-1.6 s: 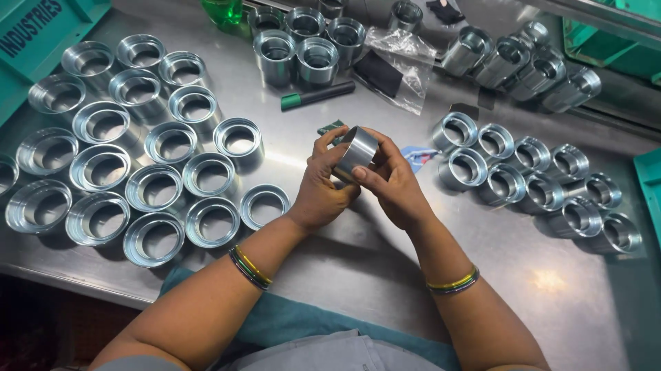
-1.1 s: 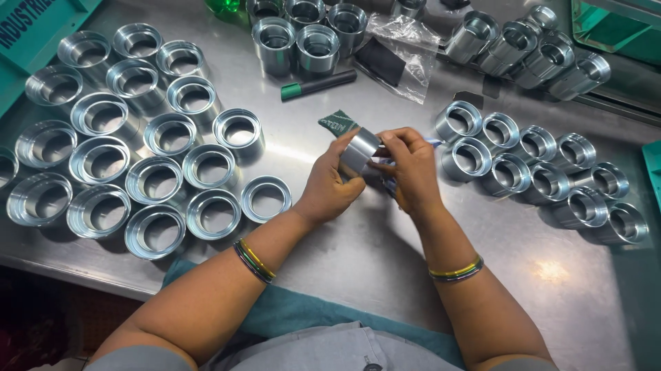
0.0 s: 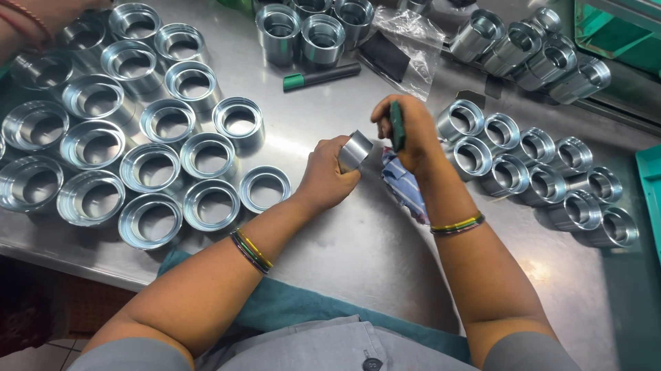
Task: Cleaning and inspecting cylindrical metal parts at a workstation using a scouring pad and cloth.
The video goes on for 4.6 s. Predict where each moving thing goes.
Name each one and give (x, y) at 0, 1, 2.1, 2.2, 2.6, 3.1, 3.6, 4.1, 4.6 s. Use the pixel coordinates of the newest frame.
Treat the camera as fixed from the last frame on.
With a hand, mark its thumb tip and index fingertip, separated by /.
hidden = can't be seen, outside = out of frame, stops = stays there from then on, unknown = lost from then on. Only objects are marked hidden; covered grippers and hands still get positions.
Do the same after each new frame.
shiny metal sleeve: (355, 150) (356, 161) (369, 154) (370, 152) (373, 154) (368, 153) (406, 187) (610, 266) (610, 266)
shiny metal sleeve: (239, 124) (239, 124) (239, 124) (239, 124) (239, 124) (239, 124) (239, 124) (328, 139) (381, 152)
green scouring pad: (397, 125) hidden (368, 127) stops
left hand: (353, 172)/(356, 145) (350, 176)/(359, 148) (371, 179)/(374, 145) (368, 186)/(369, 141) (363, 185)/(369, 137) (368, 170)/(372, 151) (344, 137)/(337, 114) (338, 146)/(315, 112) (376, 173)/(366, 156)
right hand: (392, 105)/(382, 111) (352, 108)/(357, 75) (388, 141)/(360, 145) (364, 174)/(373, 131) (392, 141)/(369, 143) (388, 147)/(373, 136) (402, 203)/(404, 197) (496, 202)/(487, 182) (397, 147)/(369, 168)

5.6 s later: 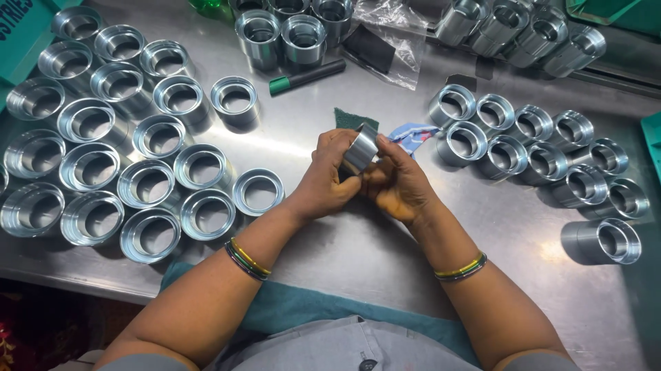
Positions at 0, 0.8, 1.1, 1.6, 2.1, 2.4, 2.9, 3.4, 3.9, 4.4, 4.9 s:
shiny metal sleeve: (362, 150) (489, 191) (583, 224) (565, 221) stops
shiny metal sleeve: (236, 102) (236, 102) (317, 134) (358, 138) (362, 146) (352, 147) (326, 144) (327, 140) (335, 136) (306, 114) outside
blue striped cloth: (412, 137) (412, 137) (412, 137) (412, 137) (412, 137) (412, 137) (385, 147) (384, 144) (385, 141) stops
left hand: (356, 180)/(363, 138) (311, 129)/(272, 95) (329, 152)/(307, 145) (346, 169)/(341, 132) (354, 177)/(362, 137) (368, 180)/(365, 138) (359, 163)/(343, 150) (354, 162)/(342, 145) (336, 163)/(335, 127) (328, 132)/(325, 119) outside
right hand: (382, 140)/(361, 139) (475, 207)/(495, 204) (540, 204)/(553, 193) (340, 154)/(362, 114) (382, 123)/(360, 137) (381, 131)/(341, 171) (371, 156)/(388, 131) (375, 150)/(389, 132) stops

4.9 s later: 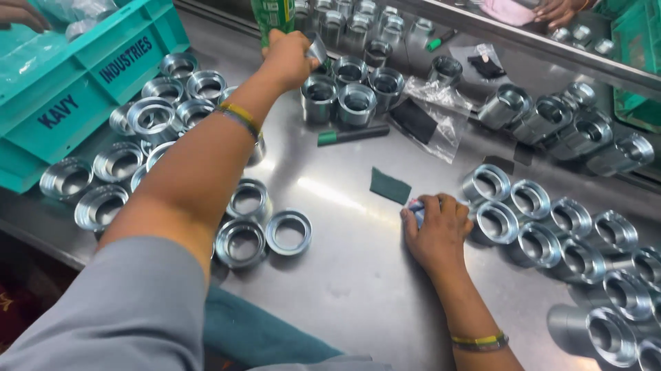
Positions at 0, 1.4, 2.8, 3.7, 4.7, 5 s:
shiny metal sleeve: (314, 49) (330, 74) (330, 74) hidden hidden hidden
shiny metal sleeve: hidden (388, 178) (386, 188) (402, 208) (404, 217) (399, 219)
blue striped cloth: (416, 210) (405, 187) (369, 172) stops
left hand: (316, 63)/(309, 45) (390, 204)/(391, 181) (388, 212)/(383, 188) (396, 239)/(399, 197) (391, 244)/(404, 205) (400, 228)/(401, 215)
right hand: (405, 215)/(420, 202) (402, 175)/(403, 175) (487, 108)/(497, 108) (396, 224)/(406, 188) (427, 205)/(393, 207) (425, 213)/(403, 214)

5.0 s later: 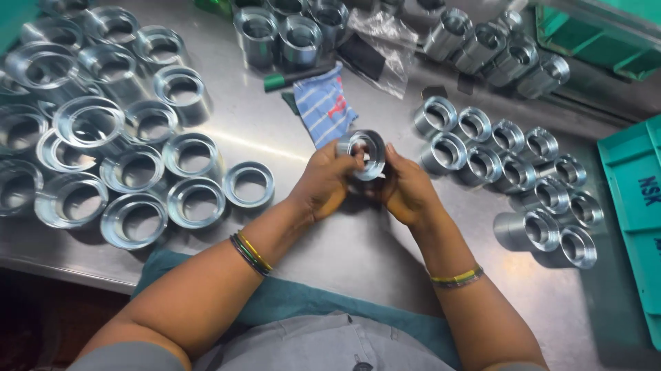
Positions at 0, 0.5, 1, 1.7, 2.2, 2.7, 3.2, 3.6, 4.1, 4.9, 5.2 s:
shiny metal sleeve: (362, 155) (422, 194) (508, 200) stops
shiny metal sleeve: (248, 185) (248, 185) (328, 153) (377, 172) (376, 172) (383, 174) (368, 169) (408, 196) (469, 195) stops
shiny metal sleeve: (192, 158) (192, 158) (192, 158) (192, 158) (192, 158) (192, 158) (192, 158) (192, 158) (315, 131) (382, 169) (377, 170)
left hand: (364, 163)/(364, 149) (348, 153)/(320, 143) (378, 183)/(364, 146) (367, 200)/(374, 167) (366, 200)/(376, 162) (367, 203)/(380, 165) (340, 144)/(360, 159) (314, 140)/(280, 110) (335, 168)/(322, 135) (368, 199)/(379, 164) (369, 201)/(379, 161)
right hand: (389, 145)/(366, 149) (421, 208)/(428, 205) (435, 188)/(446, 180) (389, 170)/(379, 157) (398, 166)/(376, 158) (404, 166)/(378, 152) (398, 170)/(385, 174) (405, 202)/(415, 202) (377, 188)/(382, 183) (404, 155)/(376, 163) (399, 158)/(369, 164)

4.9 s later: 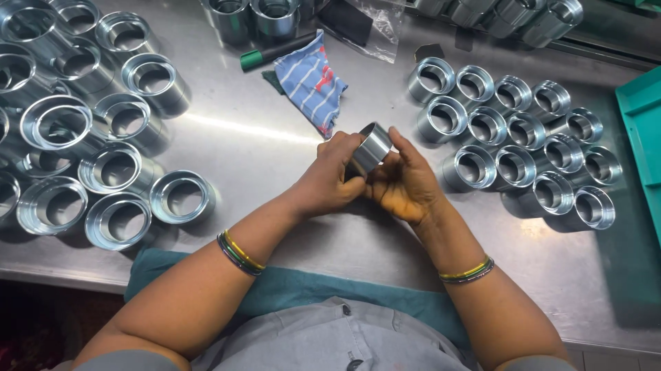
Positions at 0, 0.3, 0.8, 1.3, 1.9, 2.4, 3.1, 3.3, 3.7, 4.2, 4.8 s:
shiny metal sleeve: (370, 148) (365, 151) (357, 146) (362, 175) (437, 149) stops
shiny metal sleeve: hidden hidden hidden (175, 139) (296, 122) (365, 143) (371, 149) (372, 147) (362, 147) (412, 116) (550, 122)
shiny metal sleeve: (154, 82) (154, 82) (154, 82) (154, 82) (154, 82) (154, 82) (154, 82) (154, 82) (154, 82) (154, 82) (292, 125)
left hand: (359, 182)/(368, 142) (360, 184)/(368, 139) (357, 158)/(364, 144) (311, 122)/(284, 105) (314, 147)/(298, 133) (362, 176)/(364, 132) (366, 179)/(372, 135) (367, 181)/(371, 139) (360, 171)/(365, 151) (299, 106)/(272, 73) (314, 146)/(294, 138)
right hand: (395, 130)/(366, 141) (389, 134)/(358, 143) (389, 134)/(368, 135) (358, 193)/(364, 185) (347, 183)/(348, 171) (365, 155)/(369, 124) (374, 151)/(375, 120) (362, 164)/(373, 121) (389, 132)/(363, 130) (406, 147)/(420, 131) (397, 147)/(402, 129)

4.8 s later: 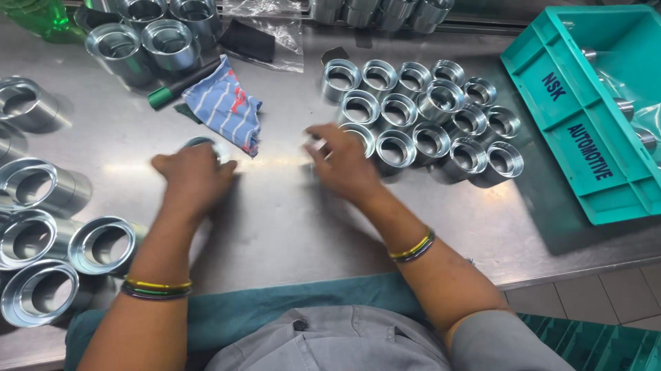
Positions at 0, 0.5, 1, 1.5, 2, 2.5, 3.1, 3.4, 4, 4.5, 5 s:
shiny metal sleeve: (201, 153) (270, 154) (270, 156) (276, 158) (265, 157) (209, 139) (112, 138) (118, 138) (124, 127) (139, 145) (172, 150)
blue striped cloth: (225, 105) (225, 105) (225, 105) (225, 105) (225, 105) (225, 105) (243, 61) (288, 17) (268, 56) (251, 88) (214, 146)
left hand: (234, 167)/(213, 165) (287, 176)/(277, 145) (285, 183)/(279, 143) (284, 184)/(281, 142) (290, 185)/(279, 142) (252, 154)/(232, 114) (178, 133)/(157, 121) (182, 135)/(161, 119) (188, 136)/(171, 123) (200, 147)/(170, 123) (230, 159)/(198, 124)
right hand: (306, 149)/(308, 132) (282, 155)/(278, 133) (282, 155)/(276, 131) (298, 133)/(279, 147) (277, 164)/(276, 130) (279, 130)/(275, 119) (262, 34)/(257, 29) outside (243, 24)/(235, 16) (240, 75)/(226, 61) (228, 153)/(194, 149)

